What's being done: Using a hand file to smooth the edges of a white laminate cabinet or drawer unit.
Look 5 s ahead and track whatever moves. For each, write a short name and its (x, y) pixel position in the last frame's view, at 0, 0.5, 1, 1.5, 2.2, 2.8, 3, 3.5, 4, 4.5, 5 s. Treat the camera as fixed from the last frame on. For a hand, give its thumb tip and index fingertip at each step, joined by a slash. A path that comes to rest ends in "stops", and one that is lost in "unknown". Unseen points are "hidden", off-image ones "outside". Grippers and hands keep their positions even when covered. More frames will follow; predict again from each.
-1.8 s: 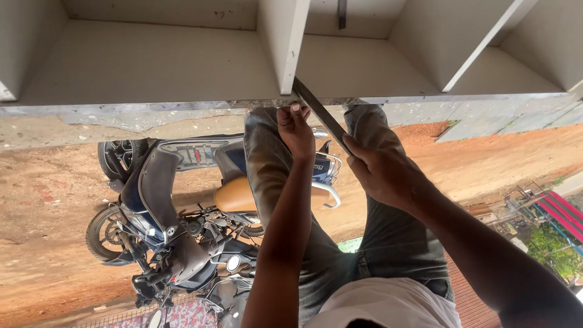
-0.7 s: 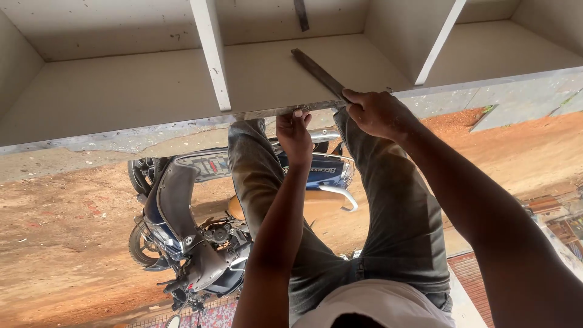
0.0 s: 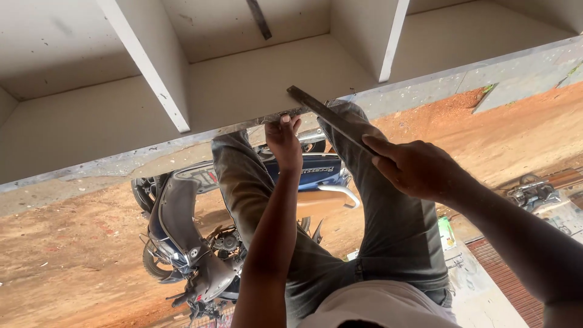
flat metal hand file: (346, 128) (361, 107) (379, 90) (411, 103) (452, 205) (494, 188) (512, 138) (402, 85) (248, 121) (454, 153) (537, 146)
left hand: (285, 116)/(283, 112) (283, 117)/(283, 116) (283, 116)/(282, 115) (332, 126)/(335, 120) (352, 106)/(356, 97) (298, 120)/(296, 106) (294, 138)/(276, 120) (343, 195)/(323, 186) (338, 201)/(320, 192) (327, 158)/(323, 151) (389, 109)/(392, 91)
right hand: (369, 156)/(360, 132) (388, 135)/(379, 117) (405, 116)/(397, 98) (452, 144)/(441, 119) (454, 242)/(443, 219) (502, 230)/(486, 201) (529, 196)/(523, 161) (421, 105)/(411, 83) (268, 140)/(269, 130) (455, 193)/(452, 173) (534, 178)/(530, 157)

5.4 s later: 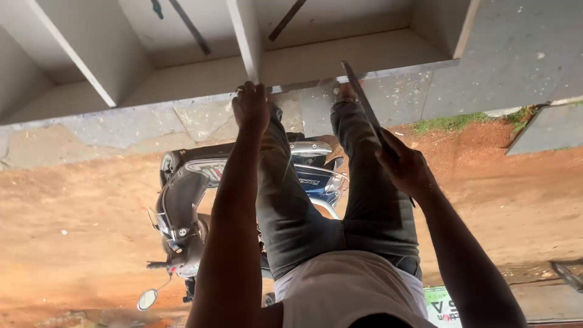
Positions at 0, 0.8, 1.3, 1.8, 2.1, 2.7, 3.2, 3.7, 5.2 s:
flat metal hand file: (372, 119) (254, 105) (286, 88) (256, 98) (254, 97) (259, 102) (259, 97) (247, 108) (237, 90)
left hand: (263, 97)/(259, 92) (272, 98)/(279, 100) (268, 97)/(273, 100) (267, 99)/(273, 100) (267, 100)/(272, 102) (263, 100)/(267, 99) (266, 102)/(270, 103) (267, 98)/(273, 103) (270, 93)/(273, 94)
right hand: (372, 153)/(378, 128) (247, 118)/(261, 103) (285, 94)/(292, 98) (249, 85)/(251, 82) (250, 84)/(249, 91) (255, 91)/(258, 98) (257, 86)/(255, 103) (259, 139)/(256, 108) (246, 98)/(242, 85)

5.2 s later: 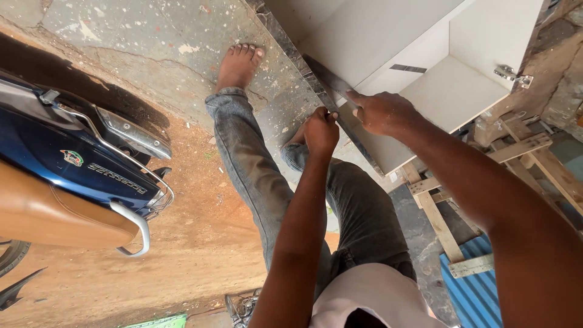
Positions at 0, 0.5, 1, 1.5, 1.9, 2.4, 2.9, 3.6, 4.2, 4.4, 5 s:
flat metal hand file: (342, 87) (356, 106) (359, 103) (363, 99) (385, 101) (385, 95) (376, 73) (379, 62) (359, 112) (342, 77) (340, 92)
right hand: (359, 111)/(350, 90) (369, 131)/(365, 110) (384, 129)/(374, 108) (388, 123)/(379, 102) (405, 122)/(395, 99) (408, 121)/(397, 99) (399, 99)/(391, 80) (394, 84)/(390, 66) (374, 138)/(367, 116) (358, 101)/(350, 86) (353, 115)/(348, 98)

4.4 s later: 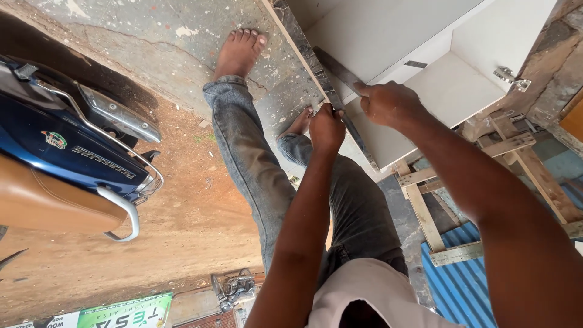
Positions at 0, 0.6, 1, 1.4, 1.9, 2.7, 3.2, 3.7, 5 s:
flat metal hand file: (350, 78) (347, 94) (354, 83) (354, 88) (345, 88) (405, 206) (387, 218) (381, 217) (421, 206)
left hand: (339, 112)/(332, 115) (341, 110)/(336, 113) (339, 113)/(333, 116) (339, 110)/(333, 115) (339, 109)/(332, 114) (331, 93)/(327, 86) (363, 80)/(360, 82) (351, 130)/(352, 131) (342, 126)/(340, 113)
right hand: (364, 105)/(357, 87) (359, 119)/(354, 100) (364, 110)/(358, 92) (369, 113)/(363, 93) (357, 108)/(351, 92) (400, 236)/(412, 212) (383, 245)/(389, 225) (380, 246)/(380, 232) (419, 233)/(419, 217)

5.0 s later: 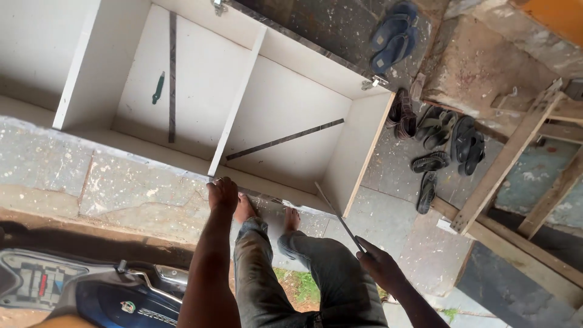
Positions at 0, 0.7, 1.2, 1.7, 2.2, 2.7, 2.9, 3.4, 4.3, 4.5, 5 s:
flat metal hand file: (343, 223) (238, 193) (246, 183) (364, 255) (346, 287) (211, 293) (199, 271) (256, 306) (261, 305) (261, 316) (383, 261)
left hand: (232, 192)/(229, 185) (256, 197)/(241, 192) (255, 195)/(248, 187) (326, 238)/(347, 231) (299, 290)/(310, 275) (209, 270)/(216, 272) (218, 272)/(211, 271) (271, 307)/(264, 306) (274, 302)/(269, 300) (268, 303)/(267, 299) (360, 252)/(367, 234)
right hand: (359, 254)/(359, 237) (242, 198)/(244, 189) (248, 185)/(250, 177) (400, 291)/(391, 255) (466, 288)/(457, 280) (438, 275)/(436, 235) outside (440, 263)/(438, 245) (449, 258)/(444, 253) (453, 250)/(449, 242) (433, 274)/(419, 234)

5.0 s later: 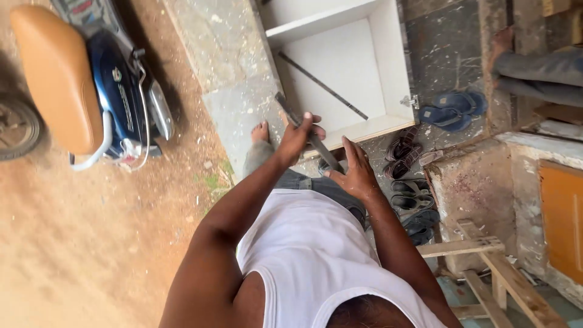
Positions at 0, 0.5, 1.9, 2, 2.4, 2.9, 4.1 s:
flat metal hand file: (312, 137) (340, 131) (270, 36) (268, 38) (270, 46) (274, 64) (273, 72)
left hand: (308, 114)/(319, 121) (277, 70)/(277, 66) (266, 59)/(264, 49) (266, 59)/(264, 50) (265, 60)/(263, 52) (266, 62)/(264, 53) (264, 74)/(275, 83)
right hand: (327, 171)/(345, 139) (337, 141)/(337, 138) (262, 27)/(264, 36) (261, 29)/(264, 36) (262, 35)/(265, 42) (268, 50)/(271, 56) (277, 80)/(277, 79)

